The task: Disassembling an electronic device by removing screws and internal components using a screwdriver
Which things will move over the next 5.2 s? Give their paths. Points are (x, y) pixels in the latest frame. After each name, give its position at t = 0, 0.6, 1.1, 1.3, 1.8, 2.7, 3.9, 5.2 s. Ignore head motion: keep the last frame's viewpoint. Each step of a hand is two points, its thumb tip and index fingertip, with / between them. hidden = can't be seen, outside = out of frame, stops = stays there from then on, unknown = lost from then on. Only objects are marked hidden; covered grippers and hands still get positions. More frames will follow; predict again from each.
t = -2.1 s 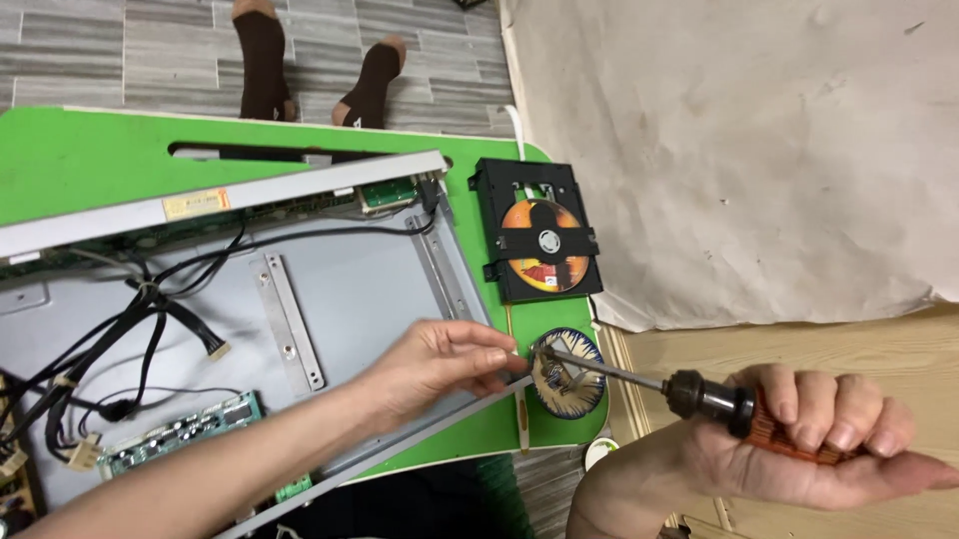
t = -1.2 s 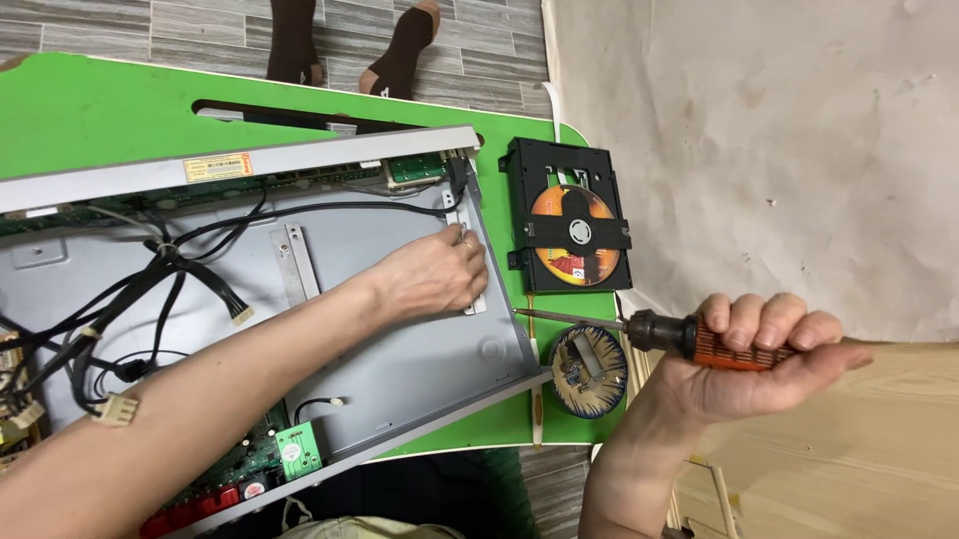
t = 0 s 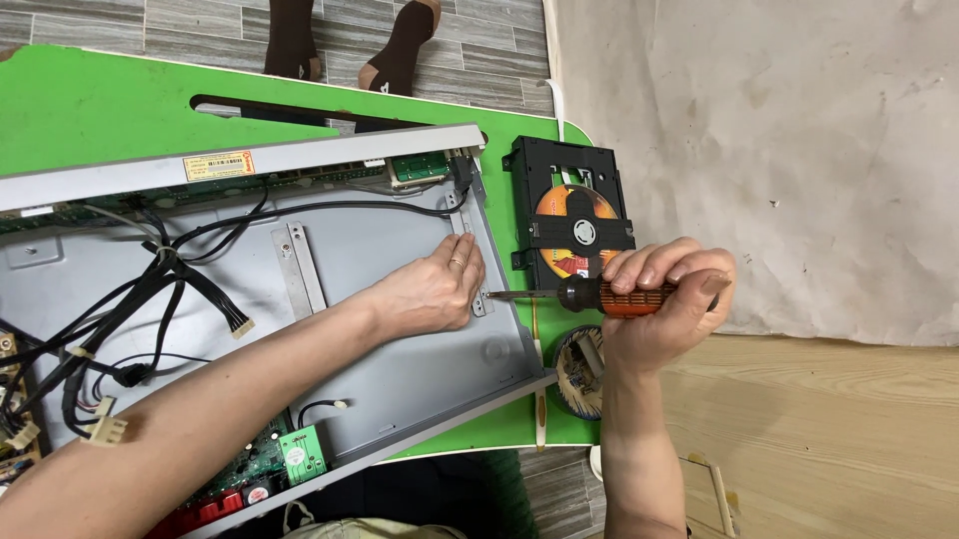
orange and black screwdriver: (593, 295) (588, 290) (559, 271) (549, 270) (563, 257) (562, 260) (559, 273) (552, 274)
right hand: (729, 277)/(683, 285) (715, 269)/(672, 278) (601, 263)/(620, 216) (583, 280)/(580, 231) (568, 278)/(596, 221) (568, 249)/(608, 236) (560, 261)/(592, 259) (570, 284)/(618, 237)

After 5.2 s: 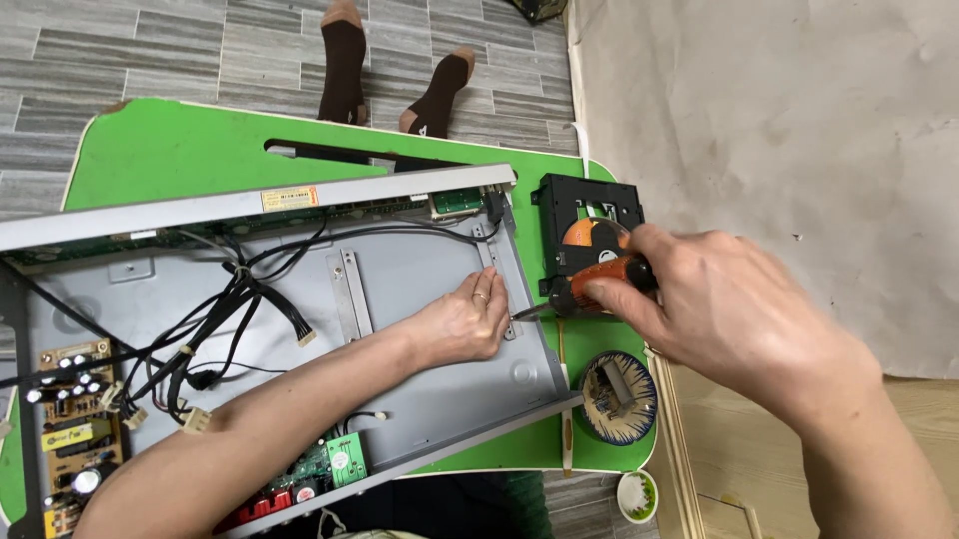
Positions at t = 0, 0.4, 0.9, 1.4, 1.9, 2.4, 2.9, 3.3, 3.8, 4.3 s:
right hand: (595, 299)/(639, 259) (600, 309)/(600, 256) (587, 282)/(625, 258) (603, 289)/(626, 269) (603, 303)/(614, 257) (603, 304)/(636, 277) (639, 328)/(603, 280) (633, 301)/(595, 269) (615, 302)/(627, 259) (595, 293)/(650, 305)

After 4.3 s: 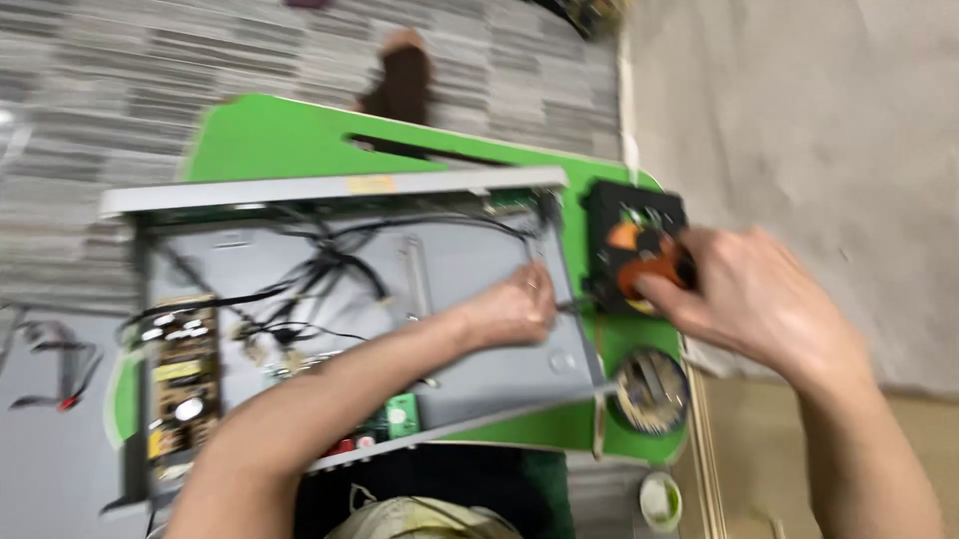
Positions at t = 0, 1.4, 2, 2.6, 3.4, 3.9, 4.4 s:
orange and black screwdriver: (623, 284) (690, 424) (741, 454) (658, 527) hidden hidden (729, 528)
small screw: hidden hidden hidden (605, 478) (523, 410) (517, 409) (534, 406)
left hand: (537, 299)/(537, 292) (502, 410)/(538, 390) (580, 512)/(588, 497) (602, 482)/(621, 474) (508, 402)/(517, 395) (511, 413)/(522, 406) (522, 415)/(545, 390)
right hand: (639, 281)/(689, 296) (677, 415)/(670, 416) (649, 410)/(656, 408) (621, 484)/(618, 485) unknown

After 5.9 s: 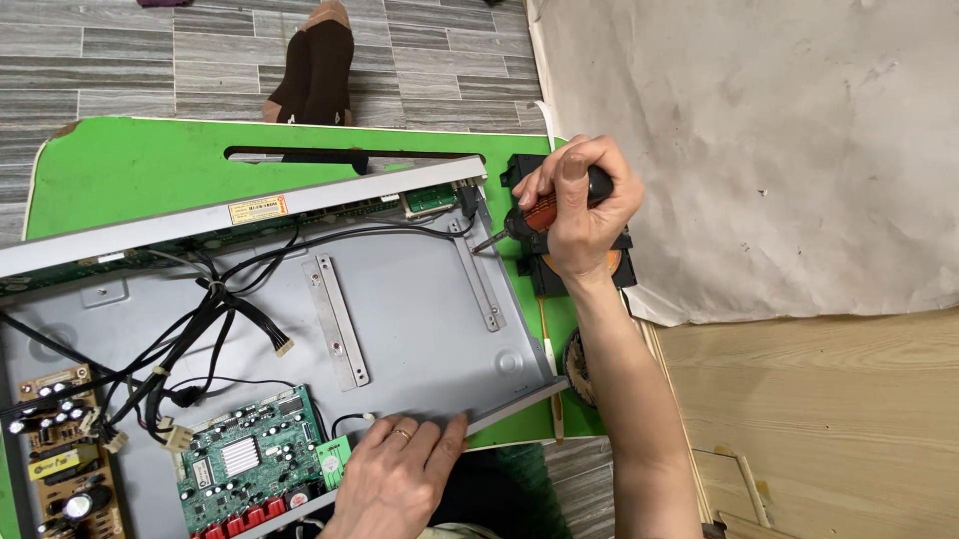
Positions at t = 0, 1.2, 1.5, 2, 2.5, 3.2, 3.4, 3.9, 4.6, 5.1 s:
orange and black screwdriver: (530, 219) (520, 213) (524, 197) (527, 200) (510, 210) (499, 216) (507, 210) (514, 205) (513, 206) (529, 211)
small screw: (474, 252) (474, 252) (474, 254) (471, 253) (457, 257) (442, 258) (448, 261) (456, 256) (460, 253) (464, 248)
right hand: (571, 156)/(559, 177) (533, 158)/(535, 178) (546, 186)/(534, 133) (532, 195)/(572, 153) (524, 208)/(544, 174) (521, 215)/(529, 170) (509, 175)/(566, 181) (536, 202)/(557, 169) (540, 213)/(560, 184) (542, 218)/(573, 183)

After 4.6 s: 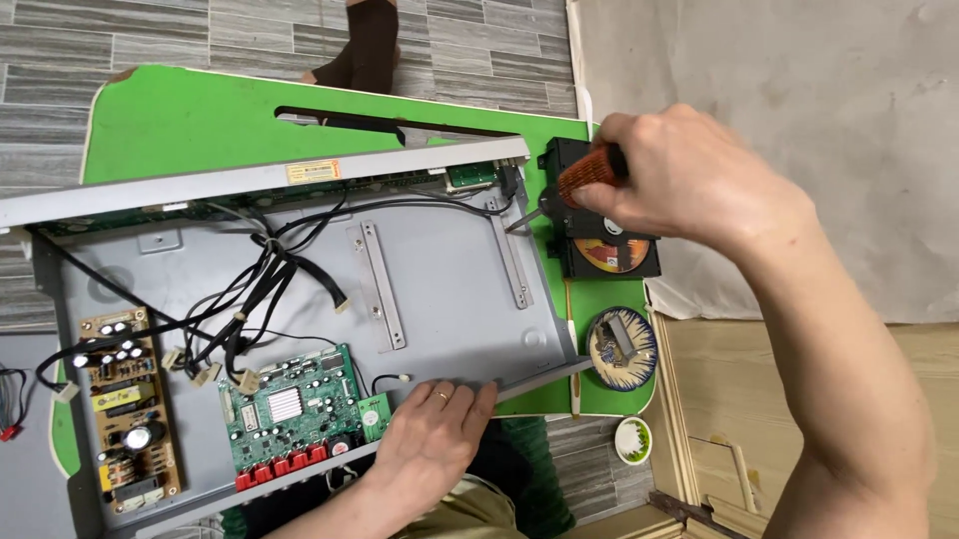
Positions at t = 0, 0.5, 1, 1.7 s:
right hand: (591, 198)/(611, 171) (592, 203)/(623, 171) (602, 180)/(611, 165) (607, 197)/(625, 152)

